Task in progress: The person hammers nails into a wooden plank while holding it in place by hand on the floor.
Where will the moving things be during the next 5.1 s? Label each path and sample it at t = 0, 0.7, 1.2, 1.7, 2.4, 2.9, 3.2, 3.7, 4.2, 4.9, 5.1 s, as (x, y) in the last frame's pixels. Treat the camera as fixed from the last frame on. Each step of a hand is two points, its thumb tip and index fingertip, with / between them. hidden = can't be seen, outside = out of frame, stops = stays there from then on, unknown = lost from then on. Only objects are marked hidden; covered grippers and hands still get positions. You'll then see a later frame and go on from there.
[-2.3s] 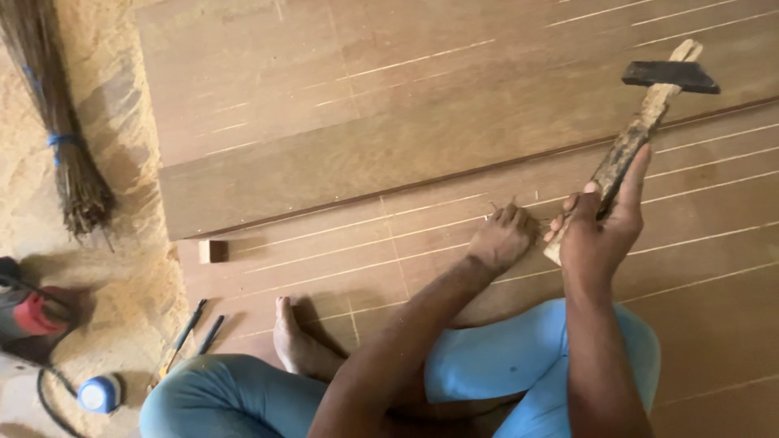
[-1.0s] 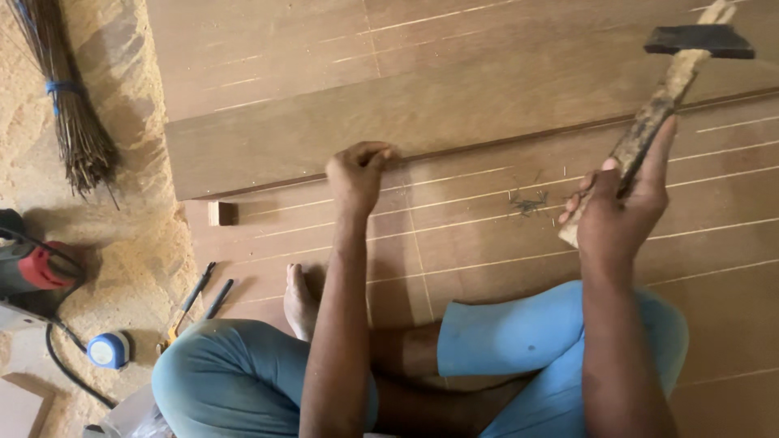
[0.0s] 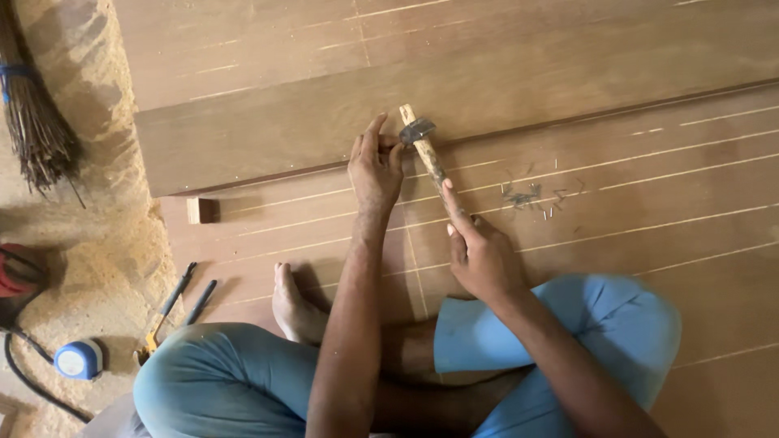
wooden-handled hammer: (431, 161) (422, 154) (422, 158) (426, 153) (509, 115) (519, 109) (523, 106) (533, 109) (411, 146) (448, 113) (415, 150)
left hand: (399, 145)/(383, 114) (398, 148)/(379, 112) (398, 148)/(378, 112) (396, 149)/(376, 112) (399, 151)/(397, 102) unknown
right hand: (451, 230)/(446, 179) (444, 227)/(439, 179) (448, 230)/(440, 182) (457, 233)/(442, 187) (500, 186)/(524, 133) (506, 179)/(534, 122) (511, 180)/(538, 124) (512, 191)/(545, 140) (447, 217)/(432, 169) (449, 204)/(453, 163) (442, 223)/(434, 170)

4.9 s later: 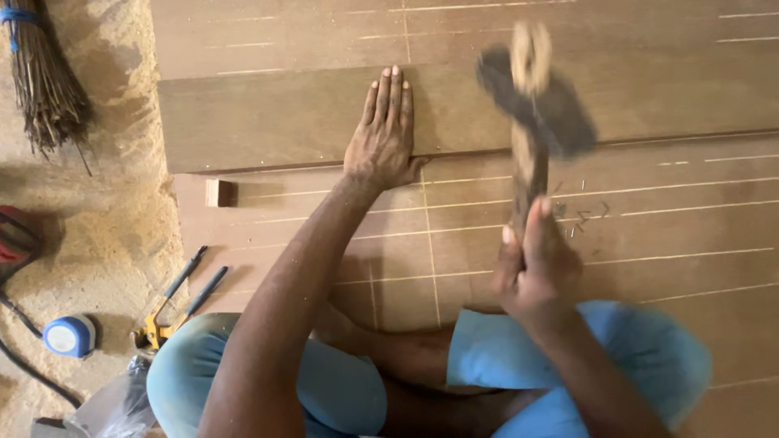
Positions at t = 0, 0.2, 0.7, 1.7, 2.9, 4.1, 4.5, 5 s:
wooden-handled hammer: (531, 146) (464, 169) (463, 160) (504, 179) (461, 177) (738, 159) (746, 155) (759, 162)
left hand: (430, 159)/(402, 80) (429, 163)/(405, 85) (432, 164)/(406, 86) (427, 159)/(401, 83) (437, 162)/(409, 89) (482, 147)/(477, 109) (490, 145)/(488, 105) (545, 147)/(533, 95)
right hand: (510, 235)/(538, 201) (481, 246)/(484, 192) (471, 235)/(478, 190) (502, 245)/(514, 211) (479, 258)/(481, 199) (680, 199)/(762, 161) (680, 197)/(764, 162) (686, 199)/(772, 173)

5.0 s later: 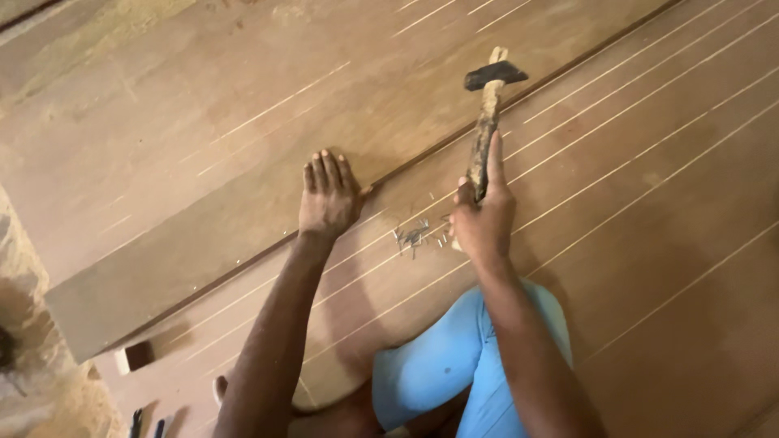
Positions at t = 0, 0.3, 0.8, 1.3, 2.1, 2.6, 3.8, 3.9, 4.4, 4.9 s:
wooden-handled hammer: (486, 131) (494, 130) (507, 135) (489, 146) (487, 147) (482, 148) (469, 151) (468, 149) (472, 156) (469, 161)
long wooden plank: (371, 144) (371, 144) (371, 144) (371, 144) (371, 144) (369, 152) (338, 165) (333, 166) (339, 157) (344, 150)
left hand: (372, 186)/(335, 156) (369, 186)/(336, 156) (377, 222)/(376, 201) (422, 247)/(421, 231) (396, 216)/(394, 187) (325, 233)/(302, 146) (290, 254)/(256, 182) (298, 247)/(260, 183) (290, 243)/(257, 183) (290, 246)/(263, 193)
right hand: (459, 183)/(501, 133) (464, 179)/(506, 132) (474, 179)/(526, 136) (468, 183)/(516, 136) (470, 181)/(514, 136) (470, 183)/(510, 138) (463, 185)/(503, 137) (464, 185)/(503, 132) (464, 190)/(504, 143) (461, 190)/(501, 141)

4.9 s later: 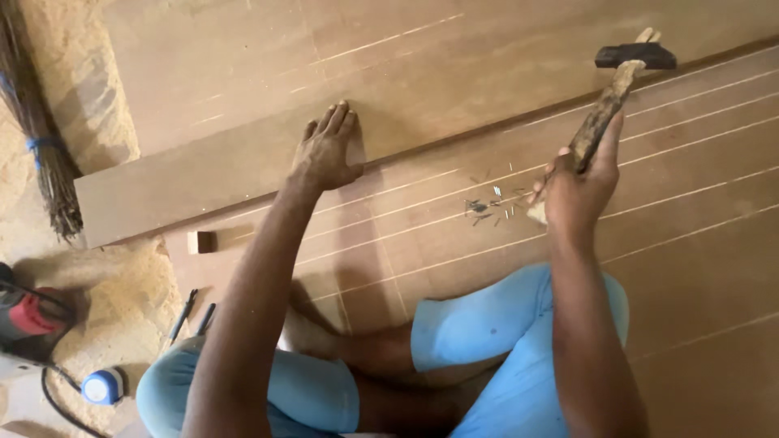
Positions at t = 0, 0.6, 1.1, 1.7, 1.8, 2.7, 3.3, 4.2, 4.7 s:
wooden-handled hammer: (602, 116) (598, 111) (700, 137) (669, 201) stops
long wooden plank: (420, 107) (408, 110) (417, 100) (451, 97) (445, 98) (449, 100) (448, 98) (443, 96) (414, 113)
left hand: (362, 173)/(353, 115) (375, 158)/(361, 135) (383, 151)/(368, 126) (481, 78)/(457, 50) (478, 77)/(455, 52) (502, 52)/(473, 56) (500, 47)/(471, 54) (484, 138)/(479, 73) (511, 161)/(501, 151)
right hand: (561, 157)/(622, 117) (562, 151)/(624, 108) (687, 200)/(720, 171) (525, 115)/(520, 133) (516, 101)/(510, 115) (500, 121)/(506, 133) (519, 127)/(520, 125) (521, 109)/(531, 116) (521, 67)/(544, 20)

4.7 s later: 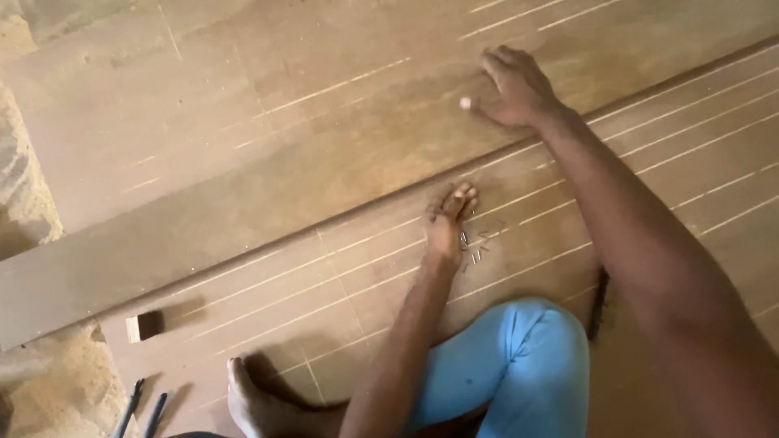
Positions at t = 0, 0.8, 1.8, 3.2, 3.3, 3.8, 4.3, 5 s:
long wooden plank: (365, 164) (409, 139) (395, 146) (362, 153) (362, 155) (361, 152) (351, 156) (366, 143)
left hand: (469, 202)/(457, 189) (517, 75)/(493, 63) (531, 47)/(496, 59) (365, 195)/(361, 155) (365, 190)/(358, 158) (353, 198)/(353, 166) (317, 210)/(310, 184) (346, 247)/(354, 238)
right hand: (465, 108)/(481, 61) (549, 140)/(587, 121) (523, 126)/(572, 105) (465, 156)/(486, 111) (450, 163)/(467, 123) (445, 151)/(441, 133) (442, 153)/(436, 138) (617, 176)/(619, 173)

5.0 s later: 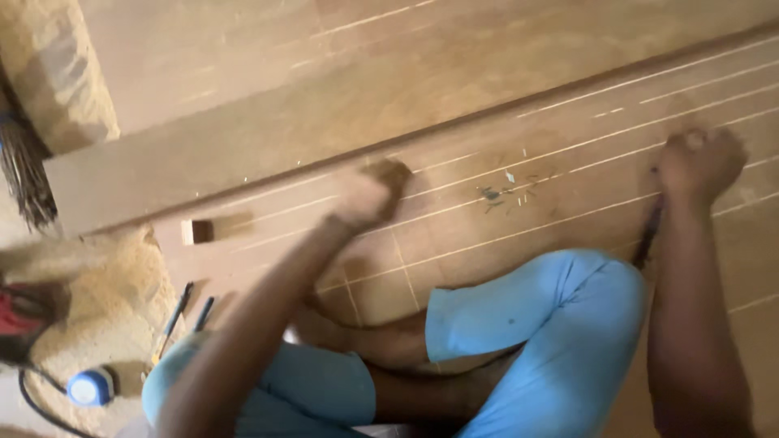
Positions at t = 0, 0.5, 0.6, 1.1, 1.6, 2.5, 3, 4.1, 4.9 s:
wooden-handled hammer: (655, 225) (688, 218) (692, 214) (712, 214) (705, 222) (430, 195) (469, 175) (361, 159) (346, 160)
left hand: (398, 183)/(407, 176) (516, 169)/(512, 158) (510, 168)/(510, 154) (497, 161)/(500, 157) (492, 165)/(490, 156) (333, 148)/(331, 142) (331, 150)/(328, 139) (344, 153)/(323, 125) (343, 153)/(314, 122)
right hand: (685, 144)/(687, 142) (657, 245)/(684, 257) (659, 245)/(687, 253) (680, 245)/(683, 254) (676, 246)/(679, 258) (437, 250)/(437, 229) (464, 226)/(468, 201) (395, 220)/(384, 175) (388, 218)/(370, 176)

